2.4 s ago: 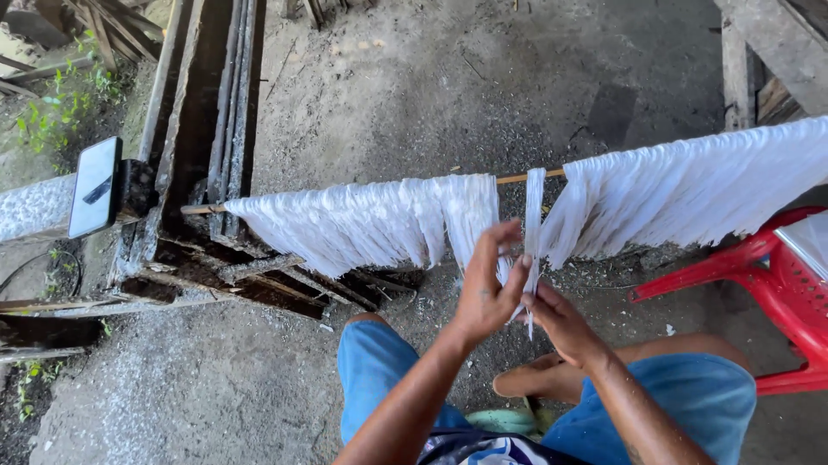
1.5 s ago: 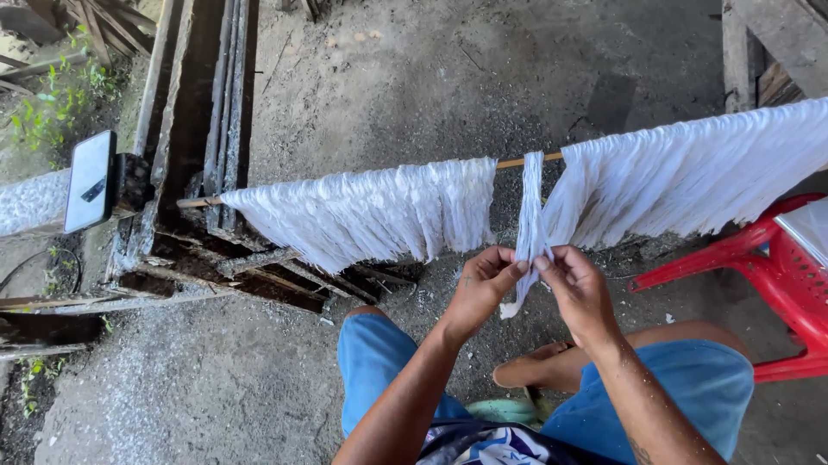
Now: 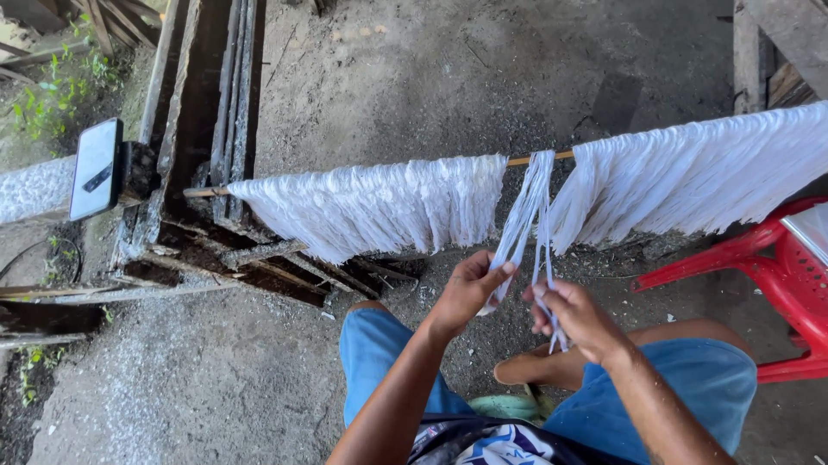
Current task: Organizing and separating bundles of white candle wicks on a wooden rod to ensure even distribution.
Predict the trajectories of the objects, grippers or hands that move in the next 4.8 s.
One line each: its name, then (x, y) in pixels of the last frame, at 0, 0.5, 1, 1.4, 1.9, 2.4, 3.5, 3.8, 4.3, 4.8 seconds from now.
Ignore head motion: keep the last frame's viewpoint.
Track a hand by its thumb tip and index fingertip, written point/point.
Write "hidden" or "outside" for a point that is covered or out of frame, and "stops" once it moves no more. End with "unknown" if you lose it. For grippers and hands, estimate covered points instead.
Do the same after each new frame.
left hand: (513, 266)/(512, 269) (544, 285)/(537, 281) (543, 296)/(534, 292) (540, 305)/(535, 304) (535, 286)/(527, 291) (510, 286)/(504, 288) (495, 272)/(499, 280) (521, 290)/(513, 302) (535, 285)/(526, 297) (509, 271)/(511, 272)
right hand: (539, 290)/(525, 300) (559, 283)/(549, 277) (540, 278)/(537, 279) (573, 258)/(571, 262) (535, 267)/(535, 273) (563, 262)/(568, 265) (552, 256)/(534, 252) (541, 254)/(514, 267) (549, 270)/(532, 262) (535, 266)/(529, 261)

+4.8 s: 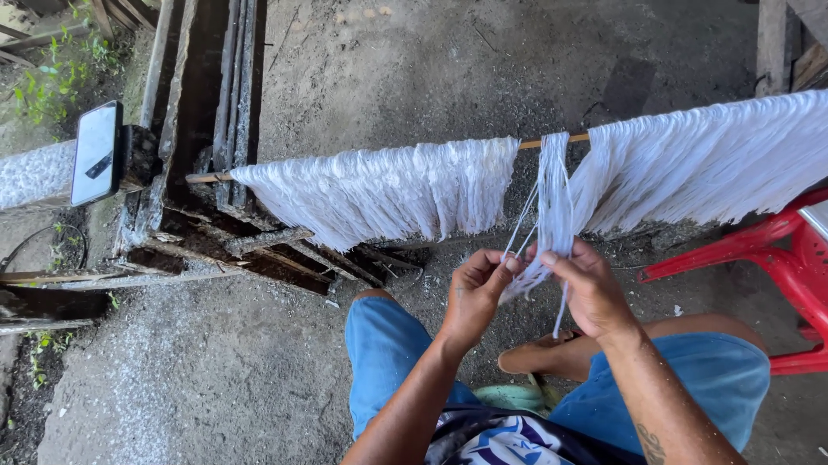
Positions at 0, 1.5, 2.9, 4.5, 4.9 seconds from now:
left hand: (519, 261)/(521, 262) (494, 242)/(499, 250) (527, 317)/(543, 335) (428, 293)/(434, 289) (499, 188)/(503, 172)
right hand: (546, 256)/(539, 251) (572, 247)/(561, 246) (549, 265)/(526, 264) unknown

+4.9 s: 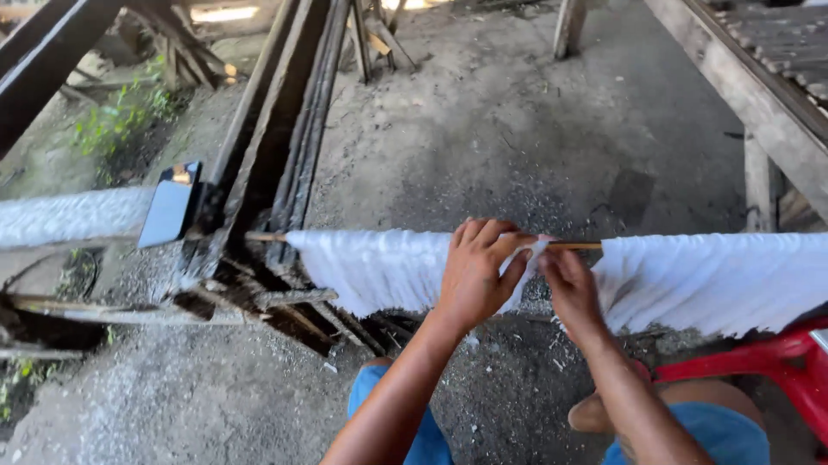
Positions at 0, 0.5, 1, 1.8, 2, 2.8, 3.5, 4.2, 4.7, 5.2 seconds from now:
bundle of white candle wicks: hidden (570, 245) (582, 248) (592, 254) (589, 253) (577, 289) (599, 315) (592, 294) (585, 302) (587, 303)
left hand: (526, 259)/(530, 245) (543, 240)/(547, 222) (544, 244)/(533, 218) (529, 249)/(532, 225) (537, 248)/(531, 227) (562, 285)/(568, 256) (540, 296)/(545, 288) (588, 342)/(581, 334) (584, 355)/(571, 338) (576, 354)/(563, 336)
right hand: (543, 261)/(541, 246) (553, 250)/(554, 247) (557, 238)/(558, 238) (584, 238)/(583, 233) (561, 242)/(565, 245) (559, 324)/(547, 328) (596, 360)/(573, 362) (590, 324)/(594, 329) (584, 340)/(582, 337) (580, 352)/(576, 349)

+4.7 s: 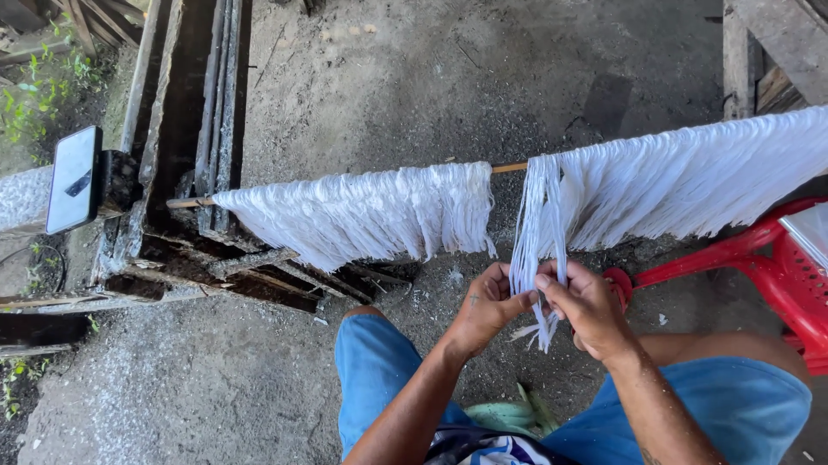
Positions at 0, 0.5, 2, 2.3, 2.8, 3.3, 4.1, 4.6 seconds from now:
bundle of white candle wicks: (540, 239) (542, 239) (530, 238) (530, 226) (532, 240) (534, 233) (532, 231) (522, 226)
left hand: (541, 294)/(528, 277) (532, 294)/(520, 277) (521, 301)/(520, 300) (475, 295)/(479, 301) (538, 278)/(539, 270) (550, 291)/(542, 287) (539, 298)/(529, 310) (493, 273)/(494, 274)
right hand: (540, 278)/(539, 275) (538, 291)/(535, 287) (528, 288)/(526, 297) (597, 285)/(594, 299) (534, 323)/(513, 336) (548, 274)/(543, 264) (528, 263)/(519, 257) (555, 263)/(553, 262)

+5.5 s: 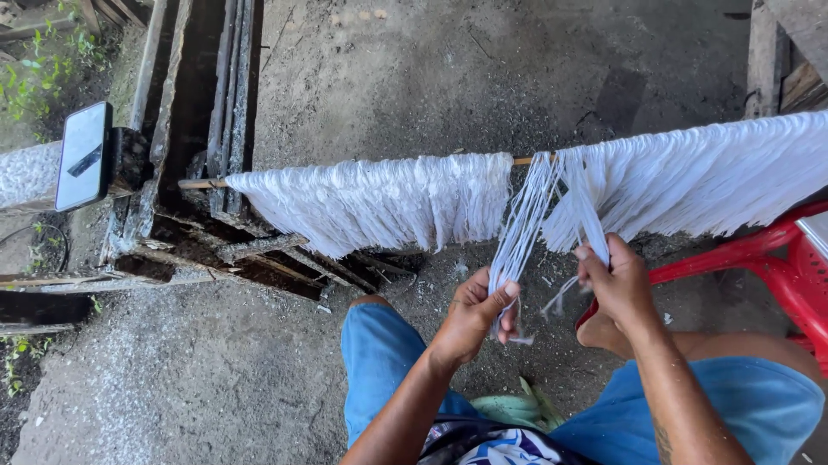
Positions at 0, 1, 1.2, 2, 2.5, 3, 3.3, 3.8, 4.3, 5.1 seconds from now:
bundle of white candle wicks: (543, 225) (549, 232) (544, 229) (547, 224) (551, 230) (549, 232) (548, 233) (557, 221) (591, 226) hidden
left hand: (515, 287)/(513, 293) (523, 304)/(525, 316) (518, 293)/(529, 310) (514, 284)/(514, 281) (470, 269)/(474, 272) (490, 293)/(497, 302) (511, 271)/(512, 268) (504, 314)/(514, 340) (533, 349)/(527, 369) (491, 176)/(500, 146)
right hand: (578, 252)/(580, 258) (542, 265)/(540, 268) (532, 271)/(527, 266) (517, 274)/(519, 270) (551, 266)/(554, 265) (519, 270)/(510, 268) (512, 280)/(511, 292) (547, 251)/(533, 258) (606, 276)/(594, 279) (517, 206)/(514, 190)

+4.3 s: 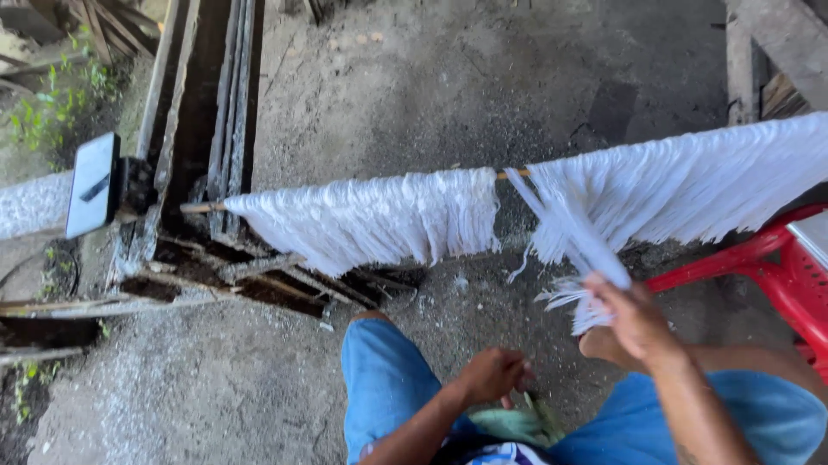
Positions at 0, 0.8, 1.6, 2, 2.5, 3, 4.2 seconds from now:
bundle of white candle wicks: hidden hidden (532, 192) (537, 198) (534, 223) (551, 242) (536, 243)
left hand: (525, 358)/(520, 378) (471, 191)/(477, 163) (465, 194)/(457, 170) (464, 198)/(460, 164) (492, 211)/(488, 176) (491, 239)/(496, 222) (546, 274)/(552, 271)
right hand: (593, 283)/(582, 287) (500, 218)/(497, 203) (539, 174)/(531, 179) (525, 199)/(513, 209) (511, 261)/(506, 257) (553, 284)/(537, 296) (556, 269)/(536, 260)

